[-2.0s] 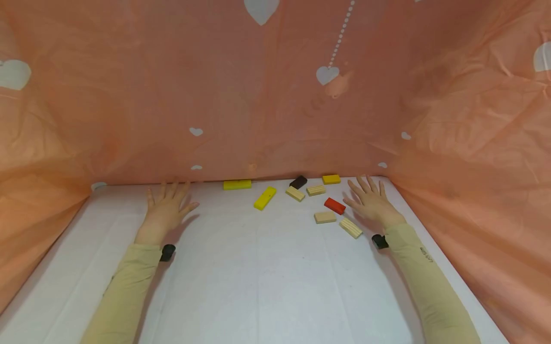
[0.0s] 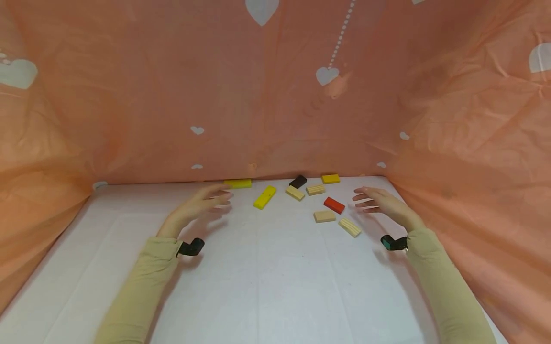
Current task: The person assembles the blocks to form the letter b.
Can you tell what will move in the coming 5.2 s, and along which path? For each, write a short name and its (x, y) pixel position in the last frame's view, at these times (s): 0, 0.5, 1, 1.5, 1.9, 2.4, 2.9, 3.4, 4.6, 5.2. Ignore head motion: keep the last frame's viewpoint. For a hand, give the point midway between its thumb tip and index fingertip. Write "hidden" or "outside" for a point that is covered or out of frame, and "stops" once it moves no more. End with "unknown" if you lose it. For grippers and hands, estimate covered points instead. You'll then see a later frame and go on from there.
plain light wooden block: (325, 216) (325, 216) (325, 216) (325, 216) (325, 216) (325, 216) (326, 216) (325, 217) (323, 218) (313, 215)
left hand: (225, 196) (263, 206) (290, 210) (307, 211) (311, 212) (314, 213) (316, 212) (317, 215) (317, 218) (306, 217)
right hand: (354, 192) (357, 202) (358, 208) (356, 213) (352, 215) (349, 220) (345, 222) stops

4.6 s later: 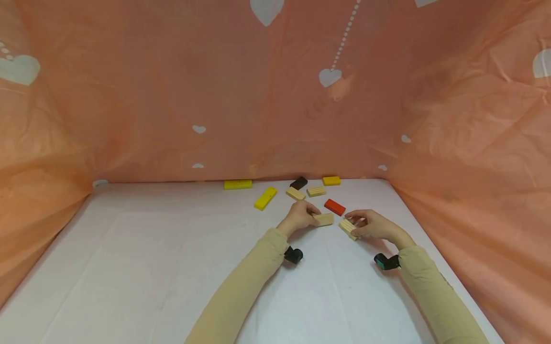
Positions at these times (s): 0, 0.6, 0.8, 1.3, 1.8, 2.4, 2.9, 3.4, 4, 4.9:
plain light wooden block: (323, 220) (313, 216) (305, 217) (293, 224) (283, 236) (268, 255) (260, 268) (260, 281) stops
striped-grain wooden block: (350, 229) (349, 230) (349, 229) (349, 229) (349, 228) (348, 229) (347, 228) (335, 222) (306, 223) (265, 246)
left hand: (317, 219) (306, 218) (298, 220) (286, 226) (277, 238) (262, 257) (254, 270) (254, 281) (252, 284) (251, 276)
right hand: (344, 226) (344, 226) (344, 226) (344, 226) (343, 226) (340, 228) (339, 226) (328, 219) (300, 219) (261, 240)

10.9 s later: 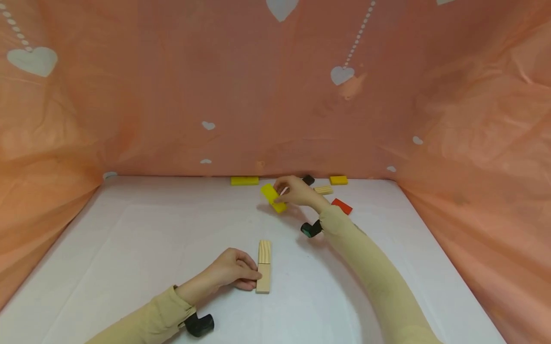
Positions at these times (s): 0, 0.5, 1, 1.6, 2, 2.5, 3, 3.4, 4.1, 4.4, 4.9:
long yellow block: (274, 198) (272, 206) (269, 219) (267, 224) stops
right hand: (270, 197) (270, 201) (266, 211) (263, 217) (263, 219) (263, 219) (271, 201) (270, 185) (257, 183) (252, 183) (248, 186)

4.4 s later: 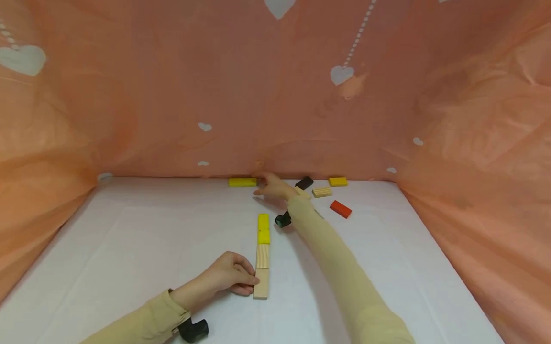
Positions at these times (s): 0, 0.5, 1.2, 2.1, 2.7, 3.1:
long yellow block: (243, 182) (241, 185) (241, 187) (251, 193) (264, 183) (267, 190)
right hand: (250, 185) (246, 187) (246, 189) (255, 191) (266, 173) (265, 179)

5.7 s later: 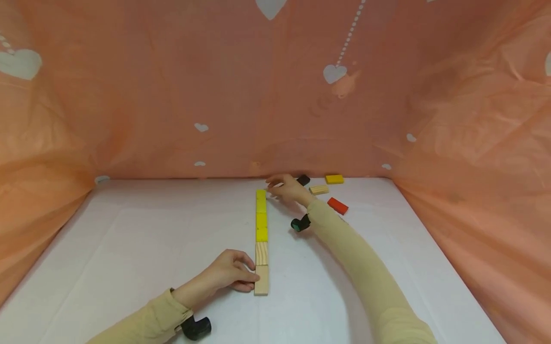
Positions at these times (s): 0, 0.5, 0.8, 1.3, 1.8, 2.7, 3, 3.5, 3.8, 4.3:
right hand: (264, 187) (283, 176) (304, 177) (334, 187) (344, 199) (335, 207) stops

